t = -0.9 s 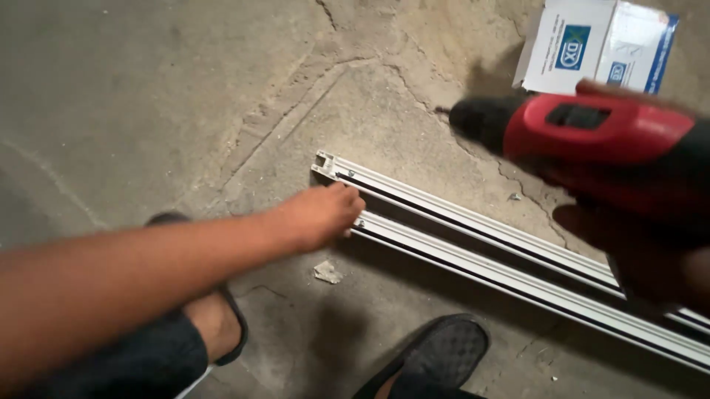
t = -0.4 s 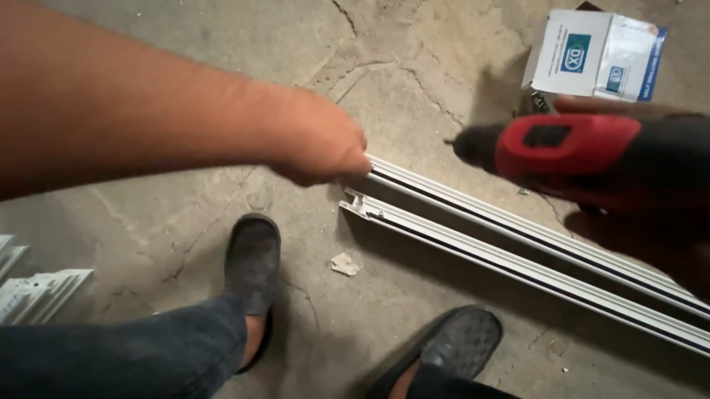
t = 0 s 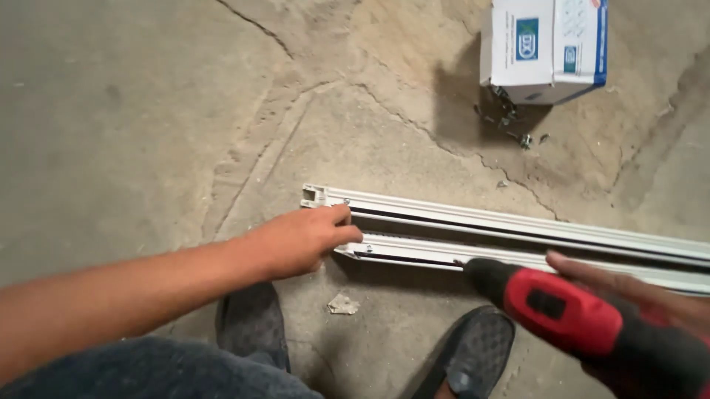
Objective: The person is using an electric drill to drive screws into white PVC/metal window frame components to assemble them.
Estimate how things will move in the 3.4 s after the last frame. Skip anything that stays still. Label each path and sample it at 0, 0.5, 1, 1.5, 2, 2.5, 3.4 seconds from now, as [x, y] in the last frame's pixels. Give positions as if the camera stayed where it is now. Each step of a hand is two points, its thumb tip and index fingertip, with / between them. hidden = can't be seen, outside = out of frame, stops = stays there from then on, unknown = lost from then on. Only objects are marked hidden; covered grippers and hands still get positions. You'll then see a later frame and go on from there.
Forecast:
red and black cordless drill: [578, 291] [541, 335] [489, 268] [458, 250] [478, 281] [506, 270] [525, 282]
left hand: [329, 248]/[354, 240] [341, 245]/[352, 248] [330, 260]/[332, 234] [331, 256]/[331, 235] [338, 255]/[335, 232] [348, 240]/[359, 239] [345, 247]/[349, 240]

